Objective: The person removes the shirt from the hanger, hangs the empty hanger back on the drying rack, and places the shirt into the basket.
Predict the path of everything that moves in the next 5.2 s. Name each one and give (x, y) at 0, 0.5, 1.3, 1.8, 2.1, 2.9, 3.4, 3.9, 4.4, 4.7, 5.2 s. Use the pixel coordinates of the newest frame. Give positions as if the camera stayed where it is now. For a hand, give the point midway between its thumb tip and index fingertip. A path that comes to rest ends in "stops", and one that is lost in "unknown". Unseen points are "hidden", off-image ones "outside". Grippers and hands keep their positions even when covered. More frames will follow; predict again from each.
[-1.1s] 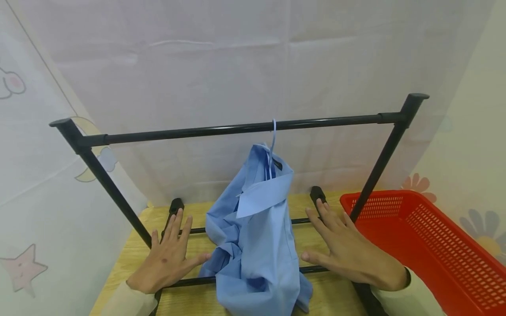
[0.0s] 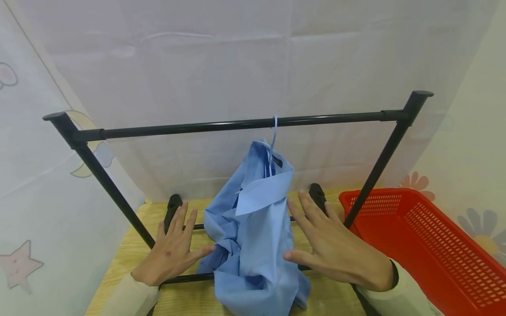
right hand: (291, 226) (286, 224) (280, 222) (287, 218) (289, 217) (293, 211) (295, 215) (295, 215) (298, 217) (300, 217) (304, 220)

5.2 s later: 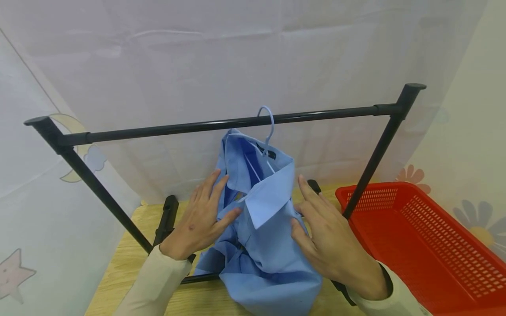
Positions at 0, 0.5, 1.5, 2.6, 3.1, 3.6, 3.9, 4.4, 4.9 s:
light blue collared shirt: (262, 233) (263, 234) (263, 236) (259, 242) (257, 245) (256, 247) stops
light blue clothes hanger: (266, 154) (267, 154) (262, 164) (250, 180) (245, 185) (241, 188) (239, 190) (238, 191) (237, 194)
right hand: (299, 219) (300, 218) (298, 231) (292, 244) (289, 247) (284, 251) (284, 253) (286, 255) (290, 258)

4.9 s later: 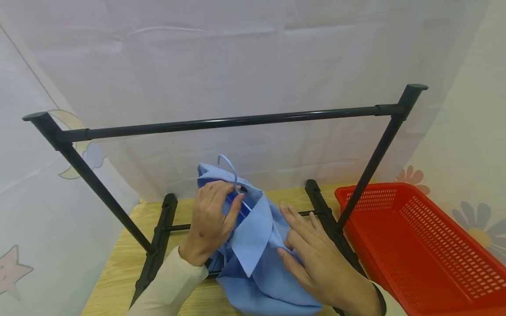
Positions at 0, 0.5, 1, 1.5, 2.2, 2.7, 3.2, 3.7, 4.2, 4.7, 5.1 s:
light blue collared shirt: (255, 248) (255, 249) (257, 250) (257, 251) (257, 252) (259, 253) (259, 254) (260, 254) (262, 255) stops
light blue clothes hanger: (237, 193) (234, 195) (232, 195) (230, 196) (227, 196) (225, 196) (222, 195) (221, 195) (220, 195) stops
left hand: (245, 194) (241, 193) (237, 192) (233, 191) (230, 189) (229, 189) (227, 189) (222, 189) (219, 189) stops
right hand: (289, 257) (292, 259) (297, 262) (300, 265) (303, 271) (308, 273) (312, 276) (317, 275) (322, 274) (326, 273) (330, 270)

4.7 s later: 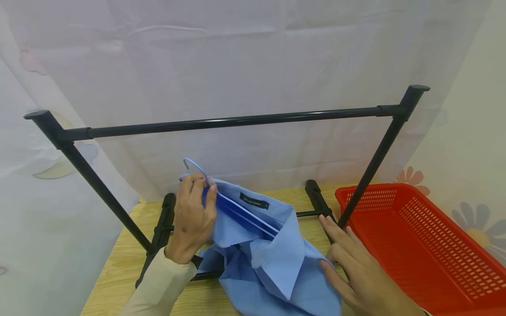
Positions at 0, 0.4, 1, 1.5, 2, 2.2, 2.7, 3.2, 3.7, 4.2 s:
right hand: (327, 273) (331, 270) (335, 271) (336, 268) (337, 263) (335, 264) (325, 263) (308, 262) (303, 254) (302, 256)

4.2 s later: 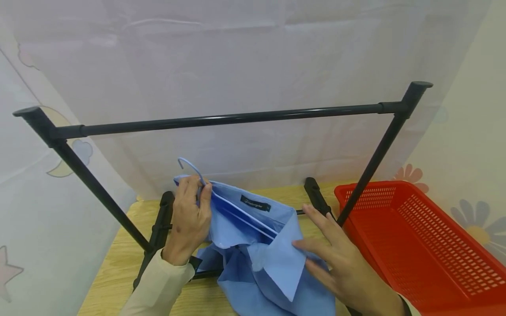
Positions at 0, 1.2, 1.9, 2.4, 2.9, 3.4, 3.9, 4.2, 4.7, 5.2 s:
left hand: (214, 187) (212, 188) (208, 185) (211, 185) (211, 185) (207, 183) (204, 181) stops
right hand: (302, 256) (324, 256) (328, 248) (325, 253) (314, 275) (319, 275) (320, 276) (320, 276) (319, 273) (319, 267)

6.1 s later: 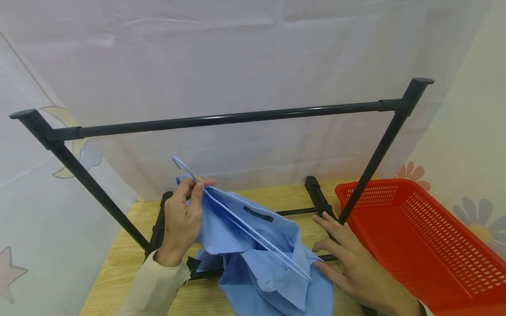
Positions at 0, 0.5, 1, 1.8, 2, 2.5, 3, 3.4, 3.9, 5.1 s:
light blue clothes hanger: (210, 197) (216, 198) (226, 203) (230, 206) stops
left hand: (210, 184) (214, 186) (226, 192) (229, 199) (224, 203) (218, 205) (217, 204) (215, 201) stops
right hand: (316, 264) (305, 265) (300, 264) (310, 260) (312, 260) (314, 260) (316, 262) stops

